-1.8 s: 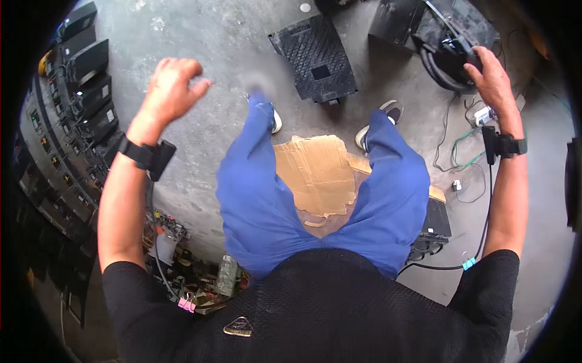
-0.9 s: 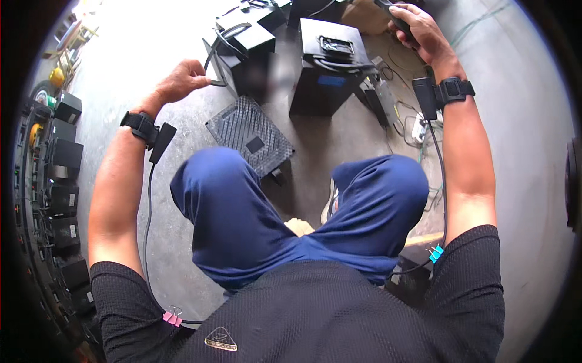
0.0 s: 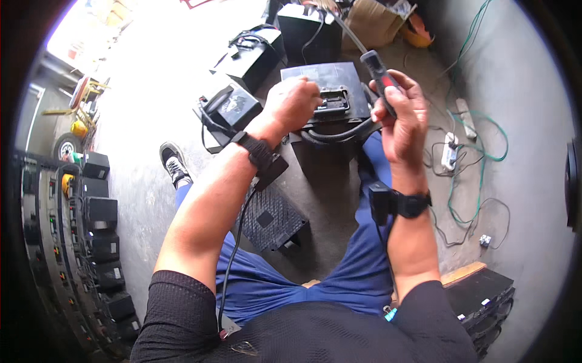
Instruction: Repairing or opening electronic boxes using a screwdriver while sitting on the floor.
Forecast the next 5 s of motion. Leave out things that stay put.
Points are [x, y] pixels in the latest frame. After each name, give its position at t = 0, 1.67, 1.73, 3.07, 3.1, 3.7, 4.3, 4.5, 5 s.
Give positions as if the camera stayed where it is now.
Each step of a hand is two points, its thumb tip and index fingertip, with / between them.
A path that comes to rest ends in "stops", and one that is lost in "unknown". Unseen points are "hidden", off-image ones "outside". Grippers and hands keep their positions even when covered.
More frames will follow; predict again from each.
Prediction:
screwdriver with grey and red handle: [372, 62] [331, 228] [327, 227] [320, 233] [320, 233] [324, 238] [319, 230] [311, 225] [302, 222]
small metal screw: hidden [307, 209] [301, 211] [278, 218] [279, 218] [295, 221] [301, 221] [289, 222] hidden
left hand: [318, 100]/[314, 99] [301, 212]/[301, 203] [298, 212]/[297, 202] [250, 215]/[273, 213] [251, 214]/[273, 213] [282, 218]/[298, 215] [288, 212]/[306, 212] [277, 211]/[294, 212] [271, 212]/[285, 213]
right hand: [390, 90]/[388, 74] [344, 239]/[344, 228] [342, 238]/[342, 226] [338, 247]/[336, 231] [338, 247]/[336, 231] [339, 252]/[337, 238] [329, 238]/[330, 227] [319, 230]/[321, 221] [314, 223]/[307, 219]

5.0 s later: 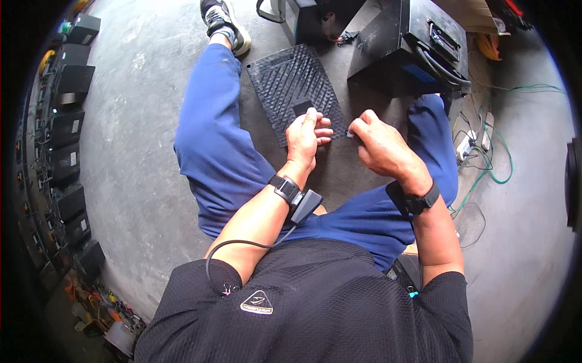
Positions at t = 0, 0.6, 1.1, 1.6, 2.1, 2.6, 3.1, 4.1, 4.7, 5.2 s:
left hand: [310, 109]/[321, 117] [325, 115]/[331, 124] [322, 119]/[328, 128] [324, 121]/[329, 129] [324, 122]/[328, 131] [325, 123]/[329, 131] [328, 124]/[331, 133] [339, 120]/[341, 129] [338, 119]/[339, 128] [342, 127]/[343, 134]
right hand: [365, 142]/[360, 133] [358, 143]/[368, 130] [354, 146]/[358, 136] [354, 142]/[358, 130] [356, 142]/[360, 131] [352, 144]/[361, 131] [356, 141]/[365, 125] [365, 145]/[364, 123] [364, 142]/[359, 124] [367, 144]/[359, 122]

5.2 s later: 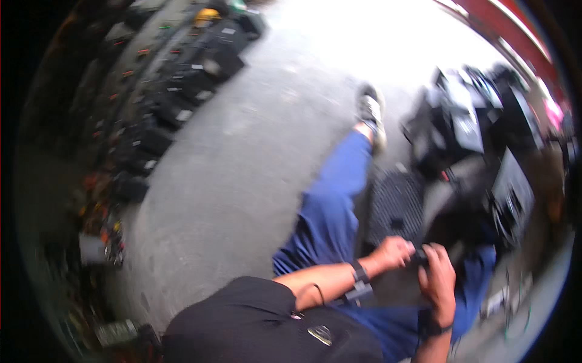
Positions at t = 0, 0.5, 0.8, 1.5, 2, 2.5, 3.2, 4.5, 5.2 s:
left hand: [413, 247]/[410, 253] [404, 237]/[403, 242] [401, 230]/[401, 236] [389, 209]/[390, 215] [389, 209]/[390, 215] [390, 210]/[391, 215] [391, 211]/[392, 216] [394, 216]/[394, 220] [394, 215]/[395, 219]

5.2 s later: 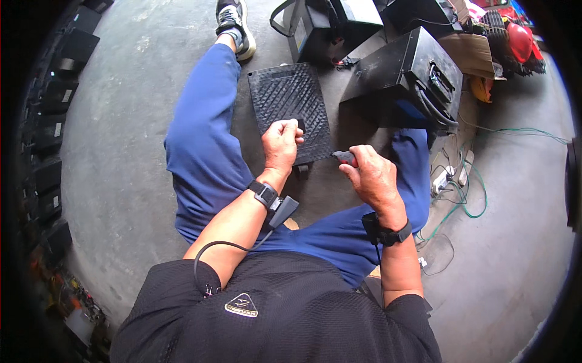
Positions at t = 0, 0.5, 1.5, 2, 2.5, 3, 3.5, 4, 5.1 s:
screwdriver with grey and red handle: [341, 156] [344, 155] [341, 154] [476, 119] [470, 115] [464, 118] [467, 120] [463, 119] [356, 138]
small metal screw: hidden hidden hidden hidden hidden hidden [437, 76] [428, 69] [295, 120]
left hand: [294, 120]/[297, 124] [259, 114]/[251, 115] [261, 122]/[257, 125] [277, 123]/[270, 119] [263, 121]/[261, 120] [259, 122]/[259, 122] [259, 122]/[258, 120] [283, 119]/[279, 109] [289, 125]/[297, 119]
right hand: [345, 168]/[355, 157] [344, 162]/[354, 156] [336, 161]/[349, 154] [497, 152]/[500, 133] [488, 139]/[488, 132] [482, 141]/[482, 133] [484, 145]/[484, 137] [484, 149]/[483, 136] [396, 154]/[388, 138]

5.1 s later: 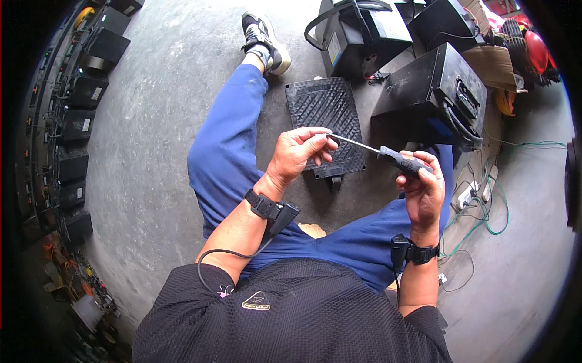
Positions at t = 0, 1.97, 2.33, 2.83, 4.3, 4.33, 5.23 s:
screwdriver with grey and red handle: [387, 153] [390, 108] [382, 99] [371, 79] [359, 67] [359, 65] [357, 70]
small metal screw: [328, 134] [354, 81] [348, 79] [344, 78] hidden hidden hidden
left hand: [323, 139]/[330, 134] [300, 124]/[298, 120] [303, 124]/[302, 120] [309, 126]/[308, 122] [314, 132]/[315, 132] stops
right hand: [424, 170]/[417, 154] [406, 124]/[407, 118] [397, 110]/[401, 103] [385, 83]/[389, 70] [358, 76]/[362, 63] [358, 74]/[361, 60] [364, 64]/[366, 53]

